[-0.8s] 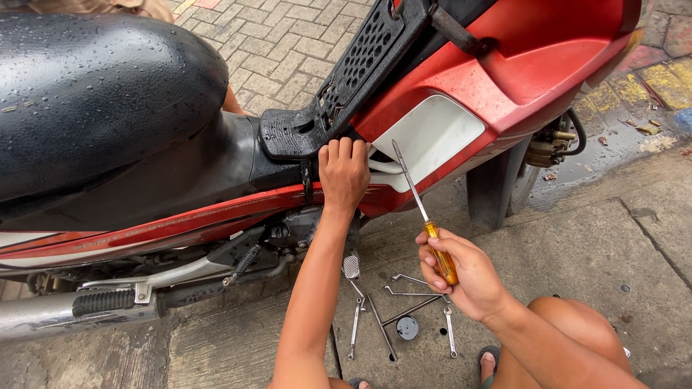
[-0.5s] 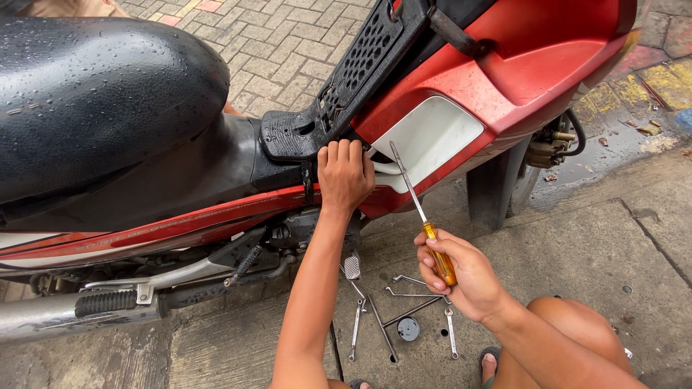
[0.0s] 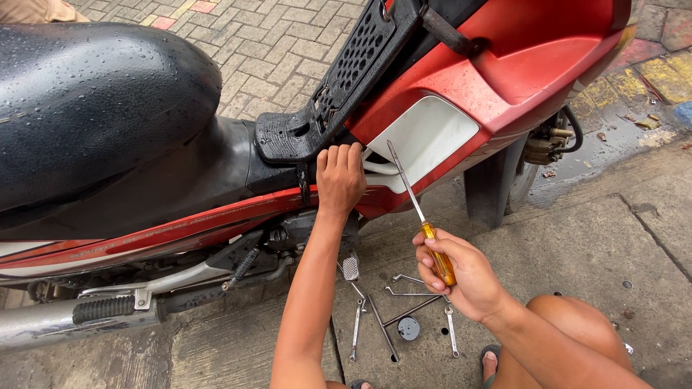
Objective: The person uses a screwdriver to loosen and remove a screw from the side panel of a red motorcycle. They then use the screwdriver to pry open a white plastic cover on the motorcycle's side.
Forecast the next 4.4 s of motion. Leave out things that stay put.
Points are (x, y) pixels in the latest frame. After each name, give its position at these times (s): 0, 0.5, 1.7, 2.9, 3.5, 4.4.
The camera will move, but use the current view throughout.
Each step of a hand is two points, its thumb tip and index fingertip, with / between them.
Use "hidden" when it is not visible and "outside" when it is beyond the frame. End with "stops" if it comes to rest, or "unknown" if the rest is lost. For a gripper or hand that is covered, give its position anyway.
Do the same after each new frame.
left hand: (358, 152)/(358, 148) (364, 147)/(354, 160) (365, 146)/(355, 158) (348, 156)/(355, 159) (354, 150)/(353, 177) (360, 155)/(357, 179)

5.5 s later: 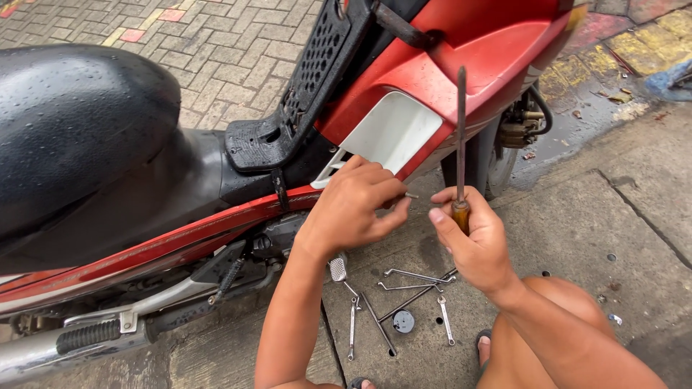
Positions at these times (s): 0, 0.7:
screwdriver with amber handle: (461, 178) (405, 226)
small metal screw: (411, 196) (399, 246)
left hand: (411, 198)/(398, 201) (392, 250)/(384, 253)
right hand: (434, 213)/(433, 204) (406, 249)/(407, 248)

